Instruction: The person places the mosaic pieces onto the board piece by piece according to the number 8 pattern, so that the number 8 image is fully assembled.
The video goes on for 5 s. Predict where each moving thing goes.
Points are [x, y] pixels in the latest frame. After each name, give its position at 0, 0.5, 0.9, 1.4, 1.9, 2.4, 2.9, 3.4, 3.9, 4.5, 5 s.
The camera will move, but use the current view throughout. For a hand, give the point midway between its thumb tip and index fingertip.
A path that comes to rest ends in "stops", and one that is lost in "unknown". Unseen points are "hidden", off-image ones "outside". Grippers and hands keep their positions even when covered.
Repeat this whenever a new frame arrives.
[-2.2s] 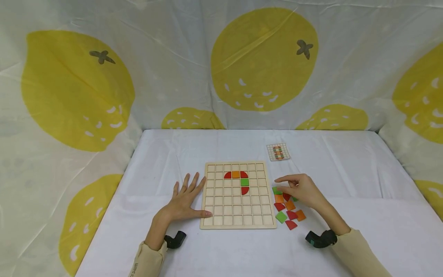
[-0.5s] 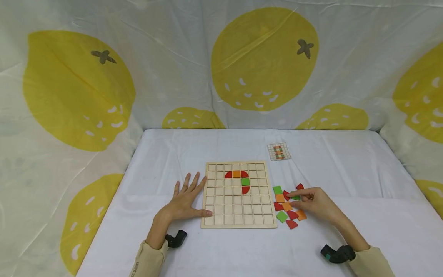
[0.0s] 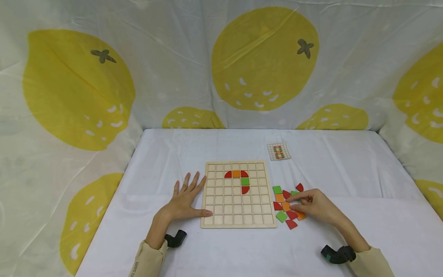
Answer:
orange square tile: [286, 206] [286, 205] [287, 203] [276, 194] [243, 191] [238, 190] stops
right hand: [286, 206] [285, 206] [286, 204] [274, 196] [240, 192] [235, 191] [233, 191] [257, 188] [296, 188] stops

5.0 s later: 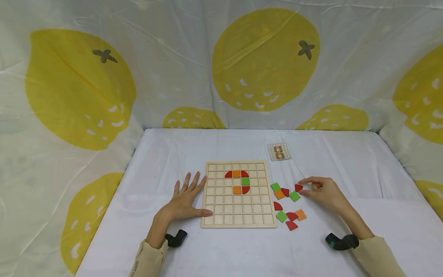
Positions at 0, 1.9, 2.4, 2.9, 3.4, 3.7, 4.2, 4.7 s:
red quarter-circle tile: [298, 188] [291, 185] [279, 182] [235, 192] [231, 191] stops
right hand: [295, 188] [289, 187] [275, 184] [232, 194] [228, 193] stops

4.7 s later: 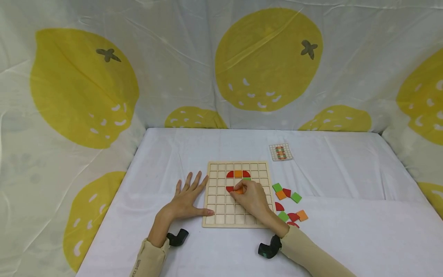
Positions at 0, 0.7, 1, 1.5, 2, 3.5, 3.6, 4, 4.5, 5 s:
green square tile: [277, 187] [277, 187] [277, 187] [277, 187] [277, 187] [278, 182] [278, 182] [280, 179] [278, 176] [250, 179]
right hand: [228, 193] [235, 192] [255, 190] [279, 186] [276, 187] [277, 183] [277, 183] [279, 181] [277, 179] [248, 180]

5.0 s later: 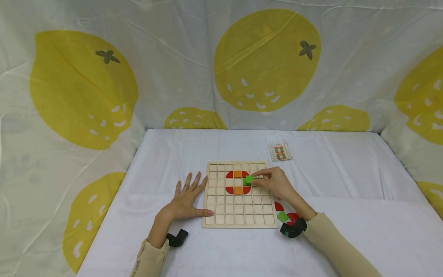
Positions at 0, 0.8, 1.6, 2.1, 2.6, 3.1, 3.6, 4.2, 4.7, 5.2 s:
green square tile: [249, 179] [230, 182] stops
right hand: [247, 180] [227, 183] [226, 182] [226, 182] [235, 180] [276, 181] [289, 189] [291, 194] [285, 191] [283, 192]

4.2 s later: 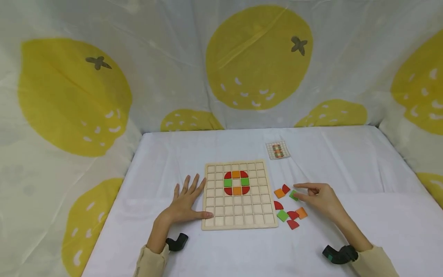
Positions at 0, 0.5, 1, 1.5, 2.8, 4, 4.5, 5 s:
red quarter-circle tile: [286, 189] [286, 189] [285, 188] [287, 186] [264, 189] [246, 200] stops
right hand: [290, 192] [284, 189] [282, 191] [285, 189] [261, 193] [243, 202] [243, 201] [277, 196]

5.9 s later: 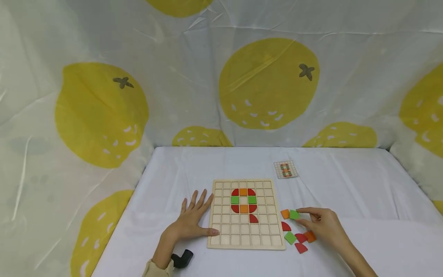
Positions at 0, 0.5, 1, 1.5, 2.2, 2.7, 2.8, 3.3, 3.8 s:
green square tile: [294, 215] [260, 229] [258, 229] [255, 227] stops
right hand: [291, 218] [258, 231] [256, 232] [253, 230] [265, 221] [286, 215] [286, 215] [284, 215] [282, 212]

